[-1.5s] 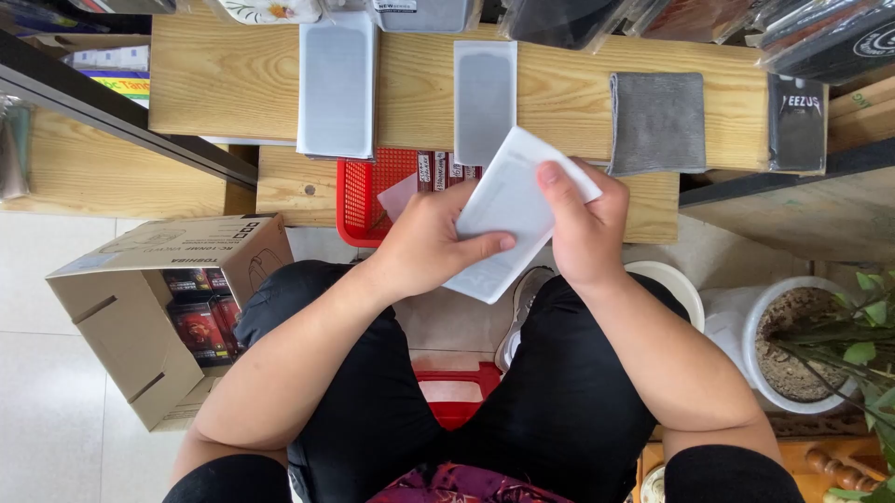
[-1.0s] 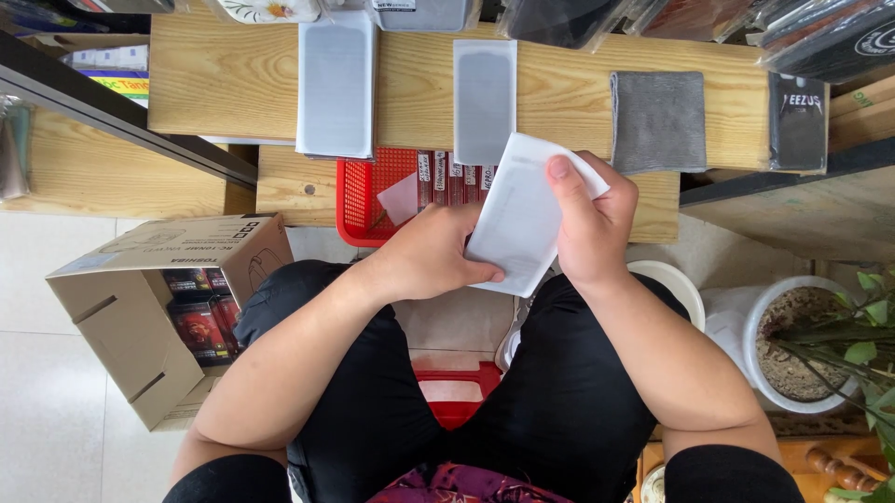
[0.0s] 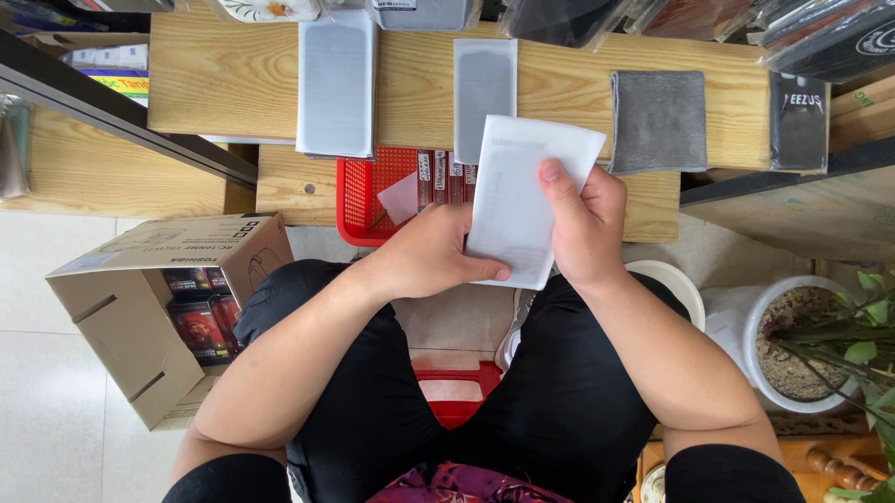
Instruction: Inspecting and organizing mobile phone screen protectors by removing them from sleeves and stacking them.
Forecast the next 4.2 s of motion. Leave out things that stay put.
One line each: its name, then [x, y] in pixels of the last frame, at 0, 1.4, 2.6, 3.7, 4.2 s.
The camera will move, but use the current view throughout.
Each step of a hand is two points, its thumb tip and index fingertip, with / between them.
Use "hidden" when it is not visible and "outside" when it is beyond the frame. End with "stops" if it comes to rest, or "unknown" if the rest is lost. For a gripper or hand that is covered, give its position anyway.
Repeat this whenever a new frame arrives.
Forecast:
white sleeve with screen protector inside: [526, 200] [523, 166] [411, 92] [340, 83] [339, 85]
left hand: [507, 273]/[500, 244] [505, 237]/[499, 226] [414, 145]/[411, 125] [338, 127]/[312, 91] [474, 142]/[459, 120]
right hand: [543, 157]/[539, 191] [529, 161]/[521, 189] [528, 177]/[506, 179] [511, 184]/[495, 185] [499, 119]/[520, 107]

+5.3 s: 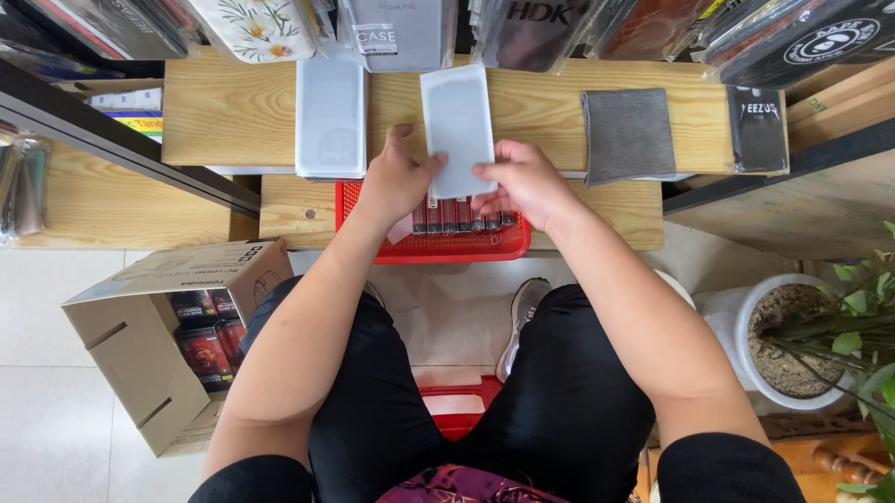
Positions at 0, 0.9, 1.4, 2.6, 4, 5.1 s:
white translucent sleeve: [459, 131] [431, 187] [426, 188] [494, 291] [409, 216] [344, 159]
black screen protector with eagle print: hidden hidden [426, 118] [578, 158] [445, 232] [396, 198]
left hand: [444, 158]/[413, 135] [414, 150]/[492, 180] [442, 151]/[468, 159] [507, 278]/[549, 273] [404, 166]/[481, 183] [340, 145]/[425, 160]
right hand: [474, 169]/[472, 166] [422, 259]/[437, 272] [437, 240]/[433, 237] [670, 78]/[597, 76] [470, 212]/[447, 150] [423, 330]/[378, 287]

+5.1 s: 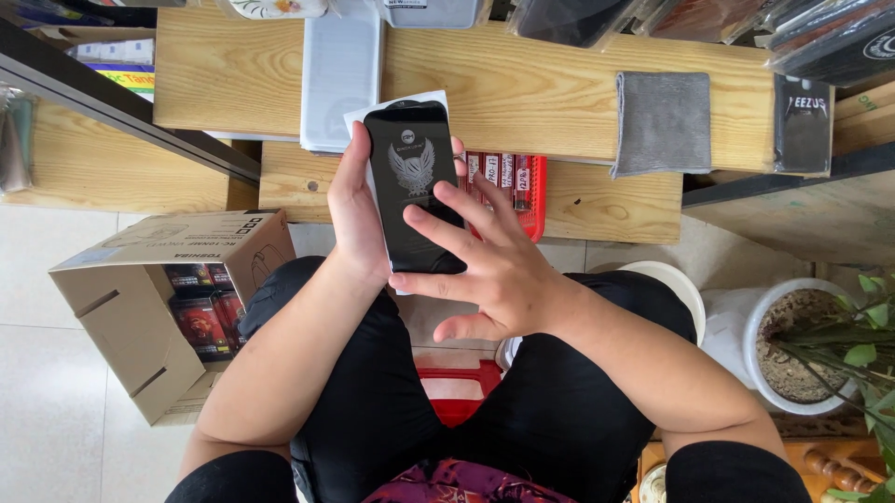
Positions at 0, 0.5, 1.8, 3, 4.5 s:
white translucent sleeve: [406, 189] [464, 232] [457, 242] [446, 240] [438, 226]
black screen protector with eagle print: [417, 187] [468, 232] [469, 242] [460, 240] [459, 222]
left hand: [357, 122]/[452, 146] [433, 161]/[497, 201] [439, 170]/[504, 208] [450, 167]/[513, 176] [417, 160]/[497, 168]
right hand: [439, 336]/[391, 283] [500, 232]/[461, 158] [505, 240]/[474, 155] [472, 276]/[434, 198] [503, 217]/[502, 129]

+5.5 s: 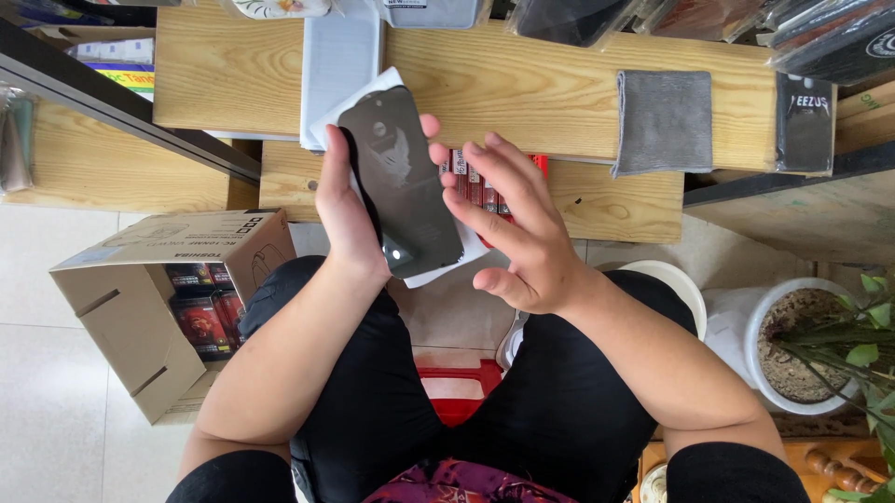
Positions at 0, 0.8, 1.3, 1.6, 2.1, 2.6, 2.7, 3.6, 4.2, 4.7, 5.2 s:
white translucent sleeve: [401, 179] [393, 184] [402, 196] [392, 193] [393, 193] [400, 187] [400, 188] [449, 226] [463, 204] [469, 198] [456, 187]
black screen protector with eagle print: [400, 182] [397, 173] [388, 173] [378, 171] [382, 174] [396, 176] [397, 176] [476, 226] [487, 223] [492, 212] [519, 207]
left hand: [330, 124]/[433, 127] [322, 129]/[352, 80] [303, 126]/[358, 86] [291, 124]/[355, 83] [298, 124]/[360, 86] [321, 124]/[361, 81] [331, 124]/[364, 83] [456, 199]/[477, 129] [514, 247]/[492, 138] [517, 248]/[478, 130] [494, 219]/[472, 126]
right hand: [487, 282]/[447, 196] [460, 329]/[411, 261] [482, 306]/[433, 236] [497, 296]/[452, 220] [499, 305]/[458, 226] [481, 327]/[430, 259] [481, 329]/[426, 265] [503, 271]/[457, 205] [522, 244]/[495, 172] [499, 220]/[512, 125] [571, 175]/[545, 108]

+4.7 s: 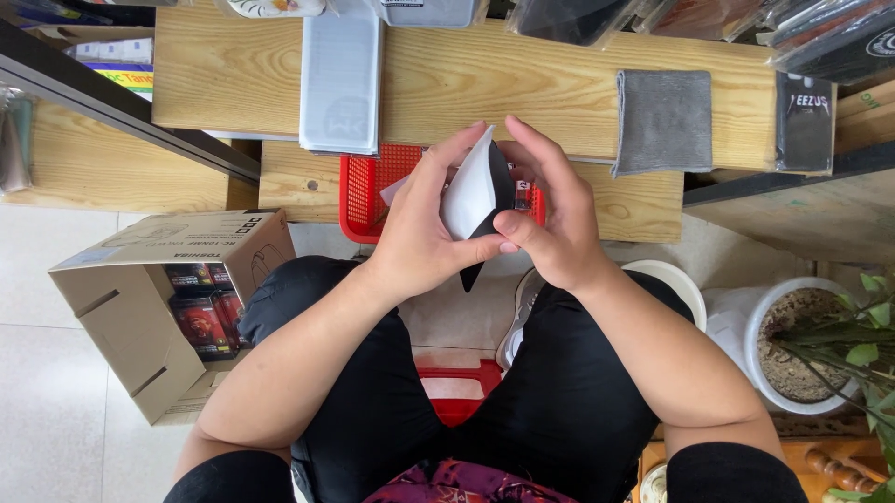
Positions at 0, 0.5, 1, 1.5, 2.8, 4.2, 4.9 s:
white translucent sleeve: [468, 196] [456, 185] [455, 182] [456, 183] [455, 183] [467, 195] [468, 195]
black screen protector with eagle print: [492, 210] [519, 205] [543, 203] [541, 204] [532, 207] [498, 195] [493, 195]
left hand: [517, 246]/[478, 128] [494, 217]/[471, 124] [493, 206]/[473, 127] [494, 205]/[478, 132] [489, 202]/[471, 125] [513, 222]/[497, 130] [497, 211]/[497, 135]
right hand: [499, 218]/[511, 123] [571, 172]/[545, 106] [602, 142]/[530, 117] [603, 155]/[532, 119] [582, 177]/[527, 120] [516, 189]/[527, 121] [513, 186]/[521, 120]

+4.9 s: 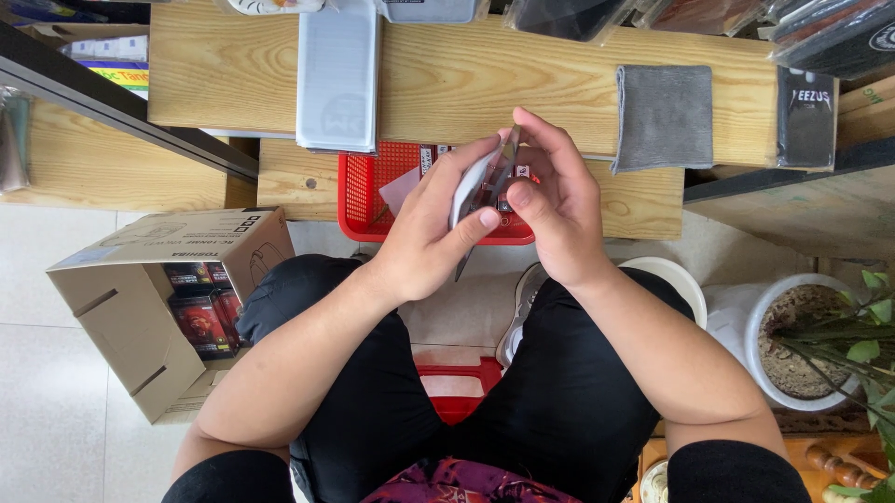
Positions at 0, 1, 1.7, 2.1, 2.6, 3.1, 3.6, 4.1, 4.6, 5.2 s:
white translucent sleeve: [467, 193] [428, 221] [425, 215] [424, 215] [424, 215] [425, 215] [427, 213] [422, 206] [422, 210] [445, 233]
black screen protector with eagle print: [492, 193] [457, 183] [447, 179] [439, 176] [437, 175] [442, 177] [444, 175] [430, 170] [440, 177] [471, 212]
left hand: [496, 209]/[496, 132] [441, 161]/[471, 138] [379, 159]/[407, 145] [373, 167]/[401, 155] [368, 170]/[398, 157] [365, 168]/[396, 157] [402, 138]/[452, 125] [382, 134]/[470, 150] [395, 135]/[475, 136] [446, 173]/[510, 192]
right hand: [512, 183]/[521, 117] [482, 201]/[487, 135] [478, 208]/[476, 156] [473, 214]/[468, 168] [471, 217]/[466, 171] [471, 212]/[470, 161] [473, 210]/[471, 158] [455, 235]/[444, 180] [443, 283]/[414, 217] [512, 213]/[503, 123]

